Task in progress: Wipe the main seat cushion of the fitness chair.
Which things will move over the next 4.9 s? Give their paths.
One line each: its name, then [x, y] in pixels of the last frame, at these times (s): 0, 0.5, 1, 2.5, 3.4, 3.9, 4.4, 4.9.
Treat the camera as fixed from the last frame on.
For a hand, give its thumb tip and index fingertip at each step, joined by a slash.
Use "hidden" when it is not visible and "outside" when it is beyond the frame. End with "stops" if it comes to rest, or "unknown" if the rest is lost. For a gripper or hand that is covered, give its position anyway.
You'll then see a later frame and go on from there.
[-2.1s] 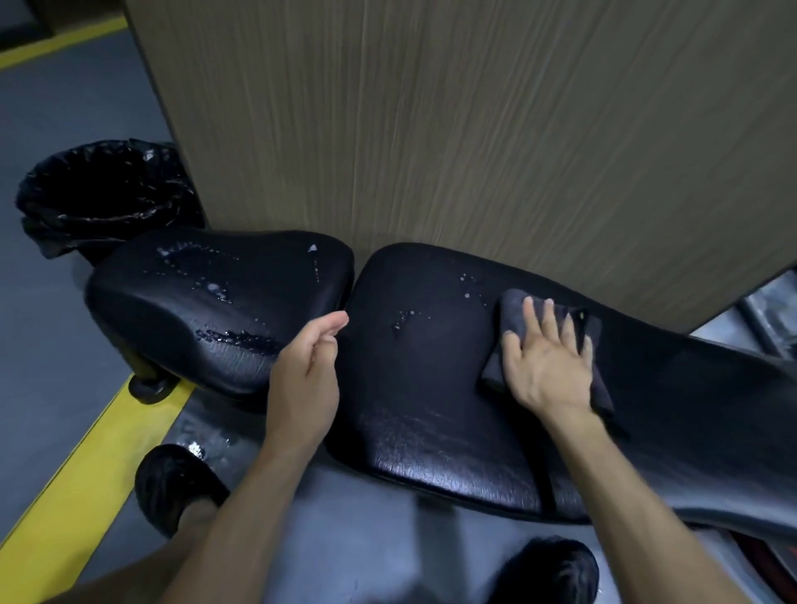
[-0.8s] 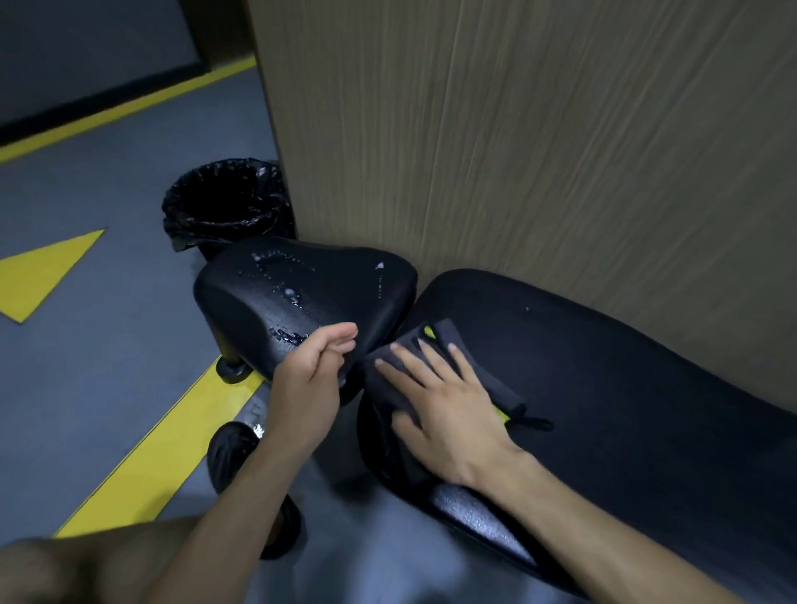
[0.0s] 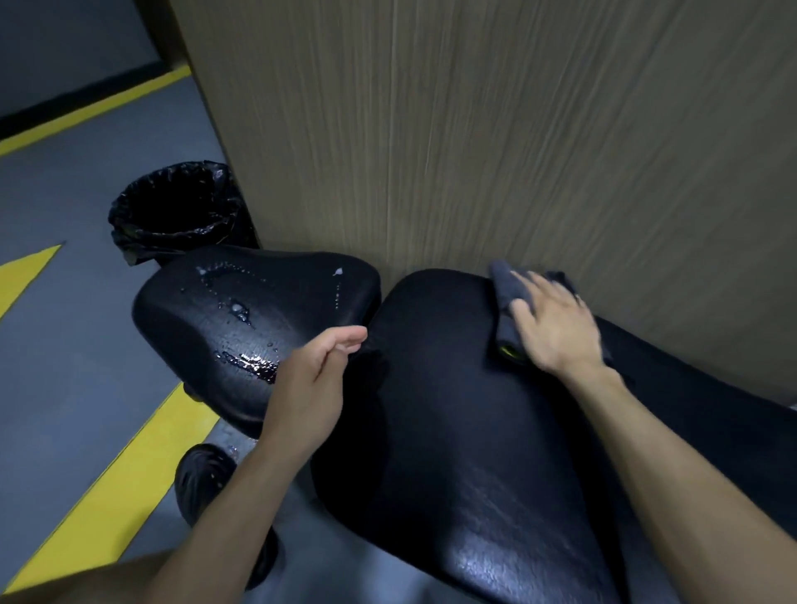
dark gray cleaning cloth with yellow underside: [529, 311] [448, 289] [579, 365] [599, 564] [656, 421] [661, 421] [716, 437] [662, 434]
left hand: [338, 349]/[368, 331] [322, 339]/[351, 324] [370, 394]/[400, 379] [301, 490]/[336, 486] [412, 383]/[440, 385] [445, 385]/[475, 387] [486, 412]/[514, 415] [419, 424]/[451, 419]
right hand: [519, 298]/[517, 274] [410, 281]/[415, 258] [575, 357]/[574, 322] [558, 579]/[576, 501] [667, 396]/[698, 354] [660, 390]/[690, 403] [754, 405]/outside [616, 435]/[669, 368]

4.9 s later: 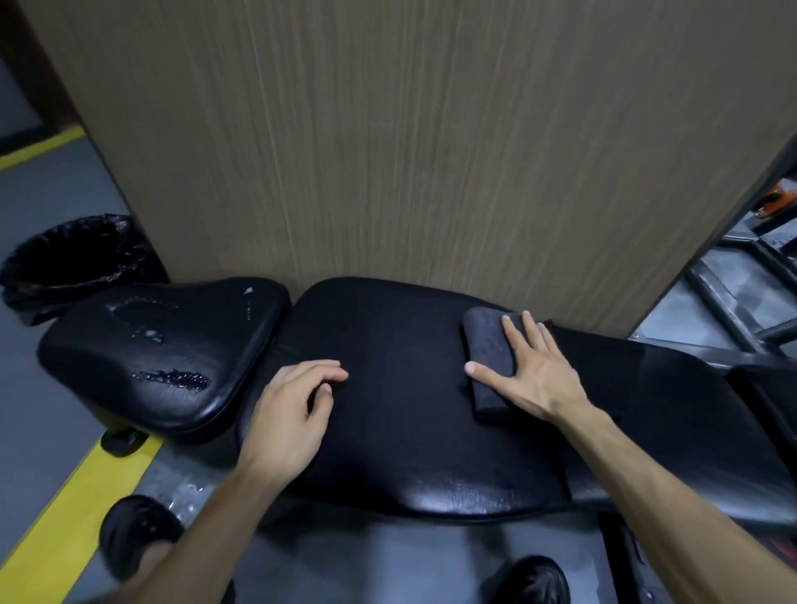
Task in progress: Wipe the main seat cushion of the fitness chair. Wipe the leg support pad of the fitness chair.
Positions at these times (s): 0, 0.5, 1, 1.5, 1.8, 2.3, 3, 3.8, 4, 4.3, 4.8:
dark gray cleaning cloth with yellow underside: [504, 361] [403, 292] [271, 377] [258, 438] [301, 357] [213, 396] [137, 379] [40, 338] [79, 363] [97, 290] [83, 287]
left hand: [322, 388]/[346, 378] [222, 390]/[254, 376] [138, 415]/[175, 400] outside outside outside/[31, 416] [4, 363]/[33, 353] outside outside outside outside/[0, 326]
right hand: [469, 365]/[508, 317] [387, 287]/[404, 272] [251, 414]/[246, 375] [269, 453]/[238, 413] [313, 364]/[292, 318] [231, 437]/[171, 416] [133, 437]/[95, 411] [33, 378]/[9, 350] [78, 416]/[50, 389] [64, 292]/[79, 287] [59, 296]/[58, 295]

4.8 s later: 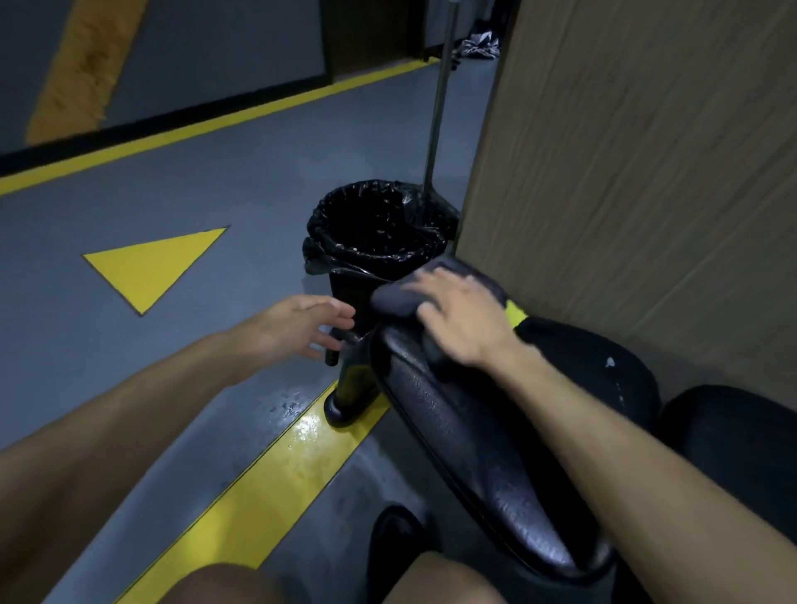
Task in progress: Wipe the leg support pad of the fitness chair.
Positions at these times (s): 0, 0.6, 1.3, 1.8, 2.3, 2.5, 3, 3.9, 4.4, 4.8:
dark gray cleaning cloth with yellow underside: [438, 296] [526, 385] [574, 330] [618, 352] [618, 351] [612, 417] [596, 379] [584, 481] outside [727, 422]
left hand: [347, 308]/[356, 314] [419, 310]/[423, 326] [418, 347]/[421, 330] [428, 362]/[425, 331] [430, 361]/[426, 333] [430, 362]/[426, 334] [425, 364]/[423, 335] [419, 360]/[422, 334] [431, 373]/[423, 335] [431, 369]/[419, 353]
right hand: [423, 304]/[404, 291] [534, 431]/[484, 391] [541, 318]/[525, 307] [626, 359]/[618, 327] [617, 353]/[607, 320] [606, 471]/[573, 417] [563, 409]/[550, 362] [576, 551]/[527, 483] outside [731, 455]/[696, 441]

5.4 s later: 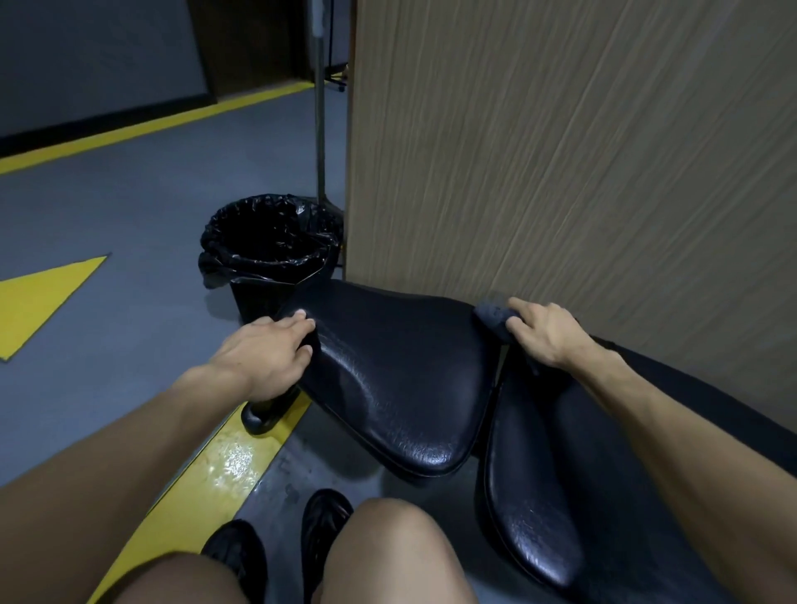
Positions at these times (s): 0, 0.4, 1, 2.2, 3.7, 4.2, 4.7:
dark gray cleaning cloth with yellow underside: [508, 324] [516, 388] [501, 313] [367, 290] [261, 327] [262, 342] [264, 360]
left hand: [311, 342]/[314, 312] [315, 344]/[315, 313] [296, 337]/[312, 319] [284, 338]/[305, 316] [190, 314]/[207, 319] [150, 358]/[171, 362] [176, 396]/[196, 402]
right hand: [513, 319]/[523, 327] [514, 421]/[508, 411] [489, 291]/[482, 321] [335, 265]/[343, 276] [225, 358]/[248, 356] [226, 383]/[252, 375] [240, 399]/[261, 384]

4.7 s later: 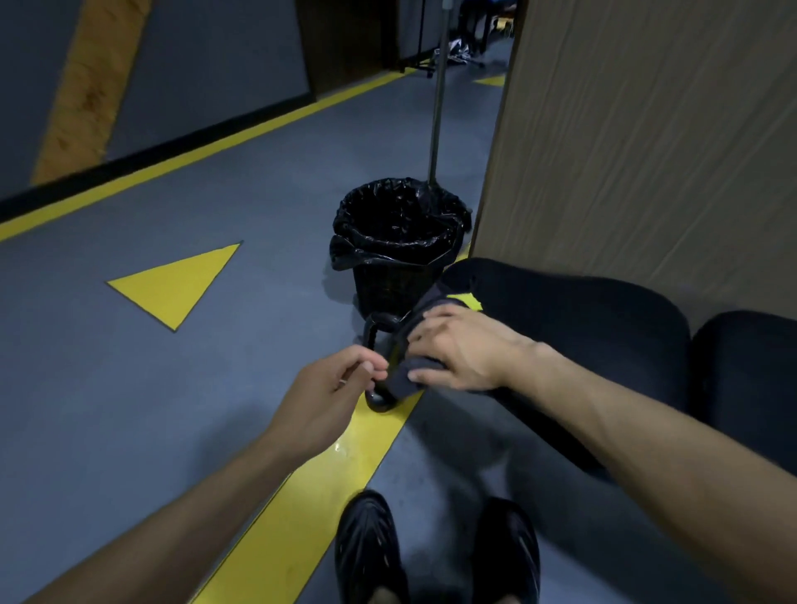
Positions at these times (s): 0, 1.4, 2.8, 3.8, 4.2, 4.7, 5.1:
dark gray cleaning cloth with yellow underside: [430, 336] [605, 464] [703, 509] [777, 562] [753, 524] outside outside
left hand: [366, 364]/[384, 371] [404, 366]/[433, 378] [582, 390]/[598, 381] [577, 401]/[600, 383] [576, 402]/[597, 385] [588, 420]/[592, 384] [701, 485]/[717, 466]
right hand: [413, 373]/[422, 360] [581, 541]/[596, 531] [649, 495]/[670, 479] outside [642, 533]/[653, 513] outside outside

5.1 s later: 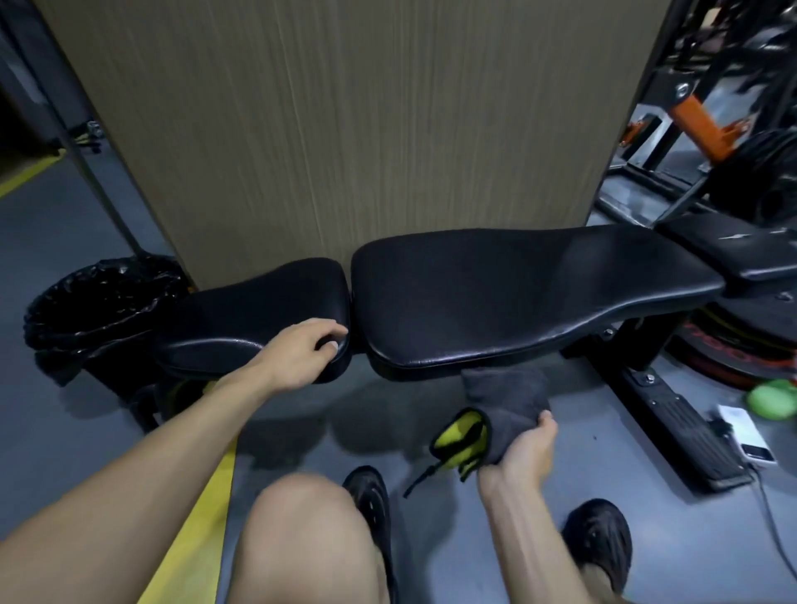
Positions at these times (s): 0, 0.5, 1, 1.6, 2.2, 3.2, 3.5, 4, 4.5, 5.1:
dark gray cleaning cloth with yellow underside: [496, 413] [435, 360] [426, 364] [455, 364] [535, 346] [623, 313] [640, 311] [663, 307] [718, 283] [736, 278]
left hand: [334, 341]/[345, 328] [368, 323]/[383, 309] [374, 332]/[389, 314] [397, 323]/[410, 308] [514, 298]/[529, 286] [535, 298]/[553, 291] [541, 297]/[555, 290] [647, 270]/[657, 263] [658, 258]/[667, 256] [650, 253]/[661, 255]
right hand: [534, 405]/[514, 401] [443, 335]/[489, 372] [430, 342]/[476, 378] [453, 345]/[502, 374] [536, 328]/[585, 346] [624, 295]/[665, 319] [650, 290]/[689, 323] [677, 289]/[715, 311] [723, 278]/[729, 275] [724, 284]/[721, 252]

